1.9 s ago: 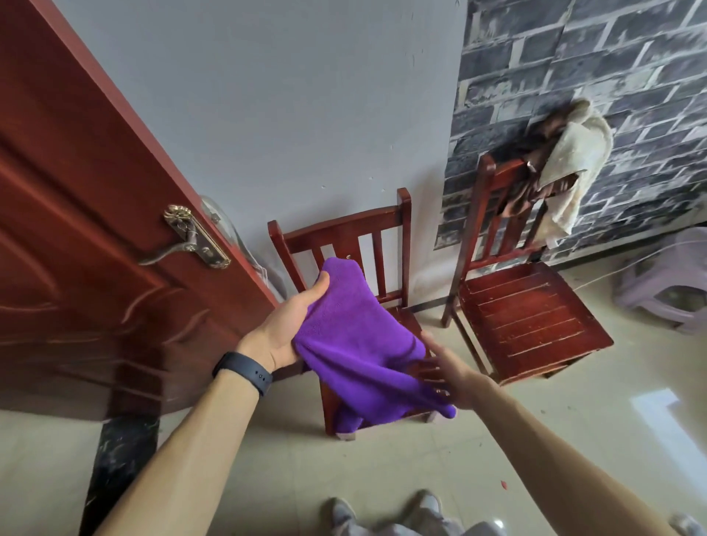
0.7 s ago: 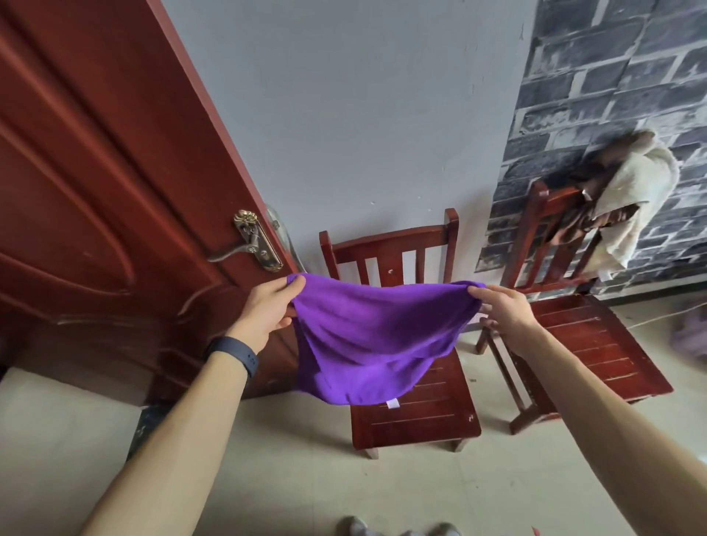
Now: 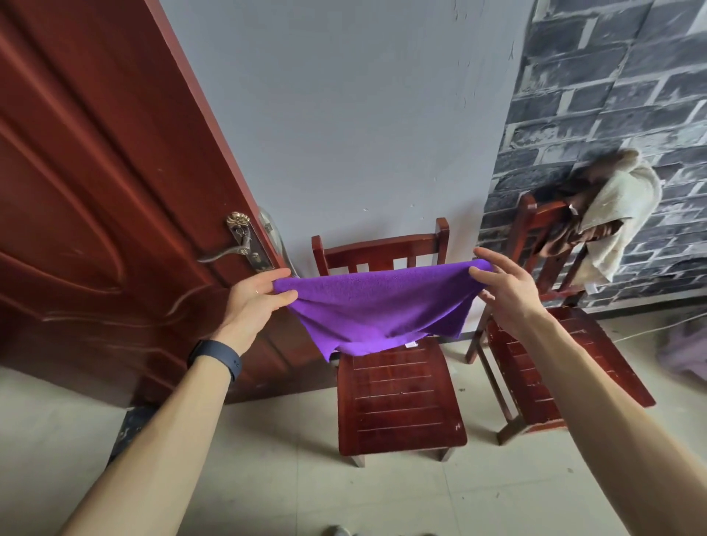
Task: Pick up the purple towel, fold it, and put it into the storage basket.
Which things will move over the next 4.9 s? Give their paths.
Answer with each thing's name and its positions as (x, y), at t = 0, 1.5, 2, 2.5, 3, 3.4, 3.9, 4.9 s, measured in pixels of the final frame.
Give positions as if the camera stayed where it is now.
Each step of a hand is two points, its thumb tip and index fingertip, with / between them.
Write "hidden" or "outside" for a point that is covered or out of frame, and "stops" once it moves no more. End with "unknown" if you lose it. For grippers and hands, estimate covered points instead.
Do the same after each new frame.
purple towel: (381, 307) (391, 394) (391, 370) (395, 383) (394, 380) (393, 378) (396, 389) (383, 372)
left hand: (296, 296)/(291, 273) (317, 364)/(317, 354) (339, 340)/(336, 336) (355, 408)/(347, 409) (350, 407)/(347, 411) (342, 419)/(343, 418) (351, 443)/(346, 447) (322, 365)/(327, 356)
right hand: (469, 274)/(471, 253) (476, 355)/(473, 352) (443, 333)/(440, 328) (443, 404)/(453, 404) (442, 397)/(449, 399) (446, 406)/(450, 409) (448, 434)/(454, 440) (452, 346)/(452, 347)

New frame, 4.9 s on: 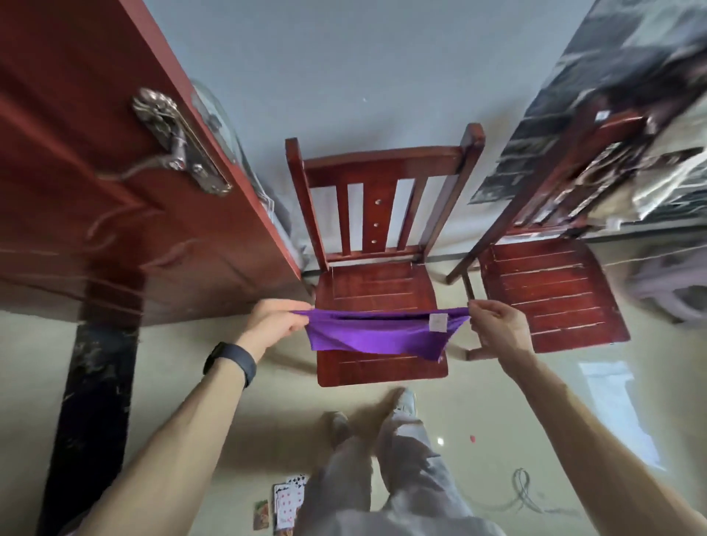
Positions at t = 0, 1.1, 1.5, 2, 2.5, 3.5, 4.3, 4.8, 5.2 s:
purple towel: (381, 333) (358, 339) (351, 331) (379, 337) (396, 313) (380, 341) (380, 323) stops
left hand: (304, 323)/(310, 309) (281, 320)/(279, 316) (256, 300)/(266, 293) (298, 305)/(296, 302) (311, 285)/(315, 284) (325, 388)/(327, 384) (328, 297)/(326, 300) stops
right hand: (467, 306)/(467, 306) (460, 318)/(464, 303) (454, 319)/(451, 310) (480, 335)/(490, 334) (478, 286)/(486, 286) (450, 387)/(450, 388) (431, 293)/(431, 297) stops

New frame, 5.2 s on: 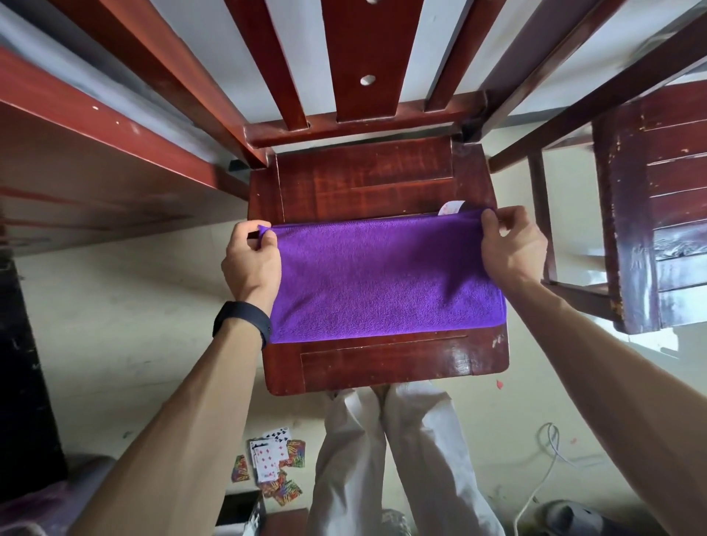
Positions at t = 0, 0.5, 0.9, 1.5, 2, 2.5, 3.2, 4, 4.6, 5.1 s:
purple towel: (384, 277) (382, 277) (383, 273) (377, 268) (383, 287) (394, 324) (383, 261) (377, 258) (382, 259) (382, 285)
left hand: (266, 232)/(266, 225) (324, 261)/(303, 232) (335, 269)/(312, 230) (377, 331)/(354, 295) (366, 394)/(351, 401) (343, 428)/(352, 402) (315, 212)/(317, 232) (340, 275)/(327, 236) (338, 260)/(329, 261) (334, 284)/(336, 267)
right hand: (492, 210)/(495, 218) (448, 243)/(464, 224) (433, 253)/(452, 216) (445, 360)/(461, 341) (450, 381)/(460, 380) (476, 417)/(470, 382) (436, 197)/(437, 210) (402, 259)/(414, 218) (424, 258)/(433, 245) (430, 289)/(425, 275)

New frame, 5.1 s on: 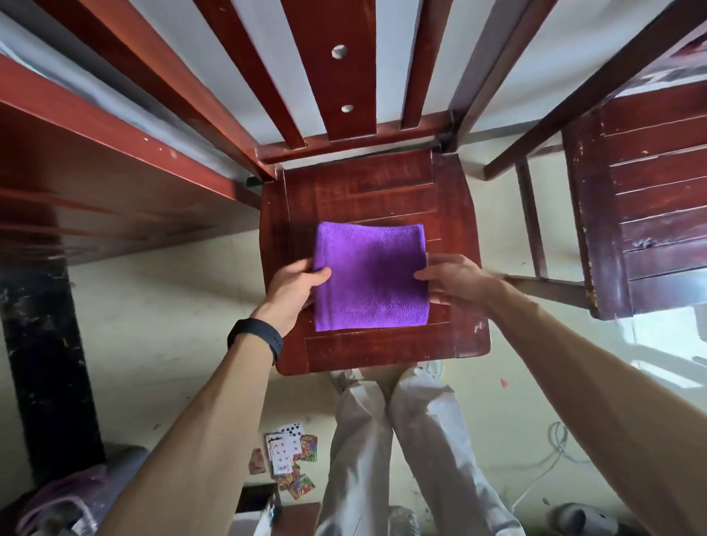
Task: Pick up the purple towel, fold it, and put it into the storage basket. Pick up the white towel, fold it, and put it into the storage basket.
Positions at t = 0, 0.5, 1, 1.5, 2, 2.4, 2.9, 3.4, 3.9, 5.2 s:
purple towel: (371, 276) (443, 316) hidden hidden hidden hidden hidden hidden hidden hidden
left hand: (330, 275)/(333, 261) (352, 297)/(362, 274) unknown
right hand: (413, 279)/(409, 267) (496, 310)/(482, 297) unknown

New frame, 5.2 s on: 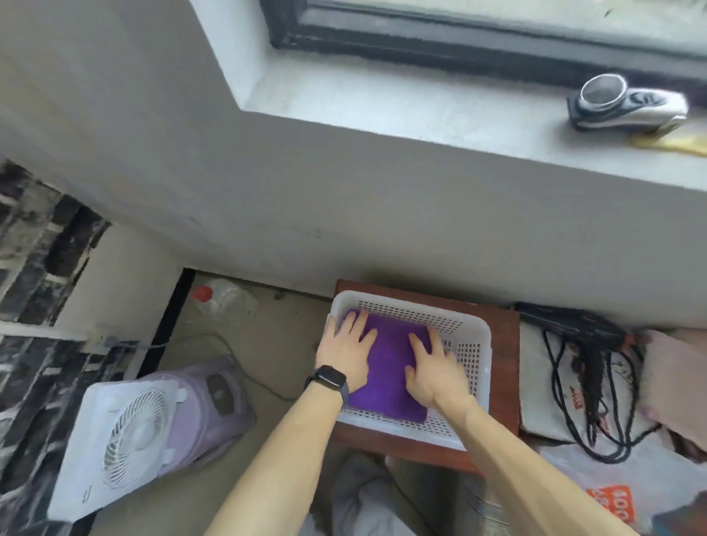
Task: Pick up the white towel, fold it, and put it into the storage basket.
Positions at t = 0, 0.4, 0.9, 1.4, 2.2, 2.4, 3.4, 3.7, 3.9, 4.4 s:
purple towel: (389, 367) (355, 414) hidden hidden hidden hidden hidden hidden hidden hidden
left hand: (367, 356)/(373, 322) (189, 526)/(182, 484) outside unknown
right hand: (406, 365)/(413, 334) (268, 497)/(263, 474) outside unknown

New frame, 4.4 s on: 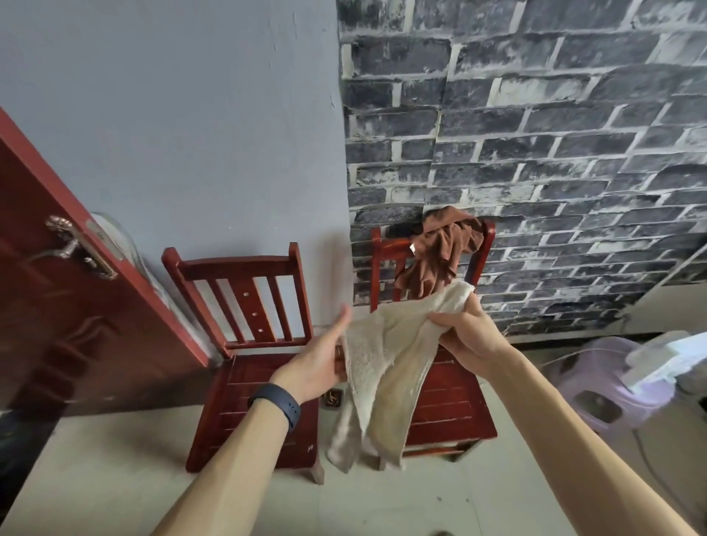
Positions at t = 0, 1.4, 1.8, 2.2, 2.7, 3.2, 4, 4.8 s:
white towel: (390, 367) (371, 282) (396, 313) (406, 383) (436, 446) (416, 380) (415, 385) (413, 404)
left hand: (354, 309)/(374, 329) (292, 227)/(306, 231) (331, 293)/(337, 265) (340, 371)/(337, 370) (371, 383)/(371, 386) (378, 381)/(372, 378) (368, 409)/(367, 420) (377, 431)/(369, 439)
right hand: (425, 318)/(438, 291) (479, 244)/(473, 237) (477, 287)/(470, 247) (498, 387)/(496, 382) (504, 397)/(501, 399) (457, 402)/(467, 391) (459, 415)/(463, 420) (452, 439)/(452, 447)

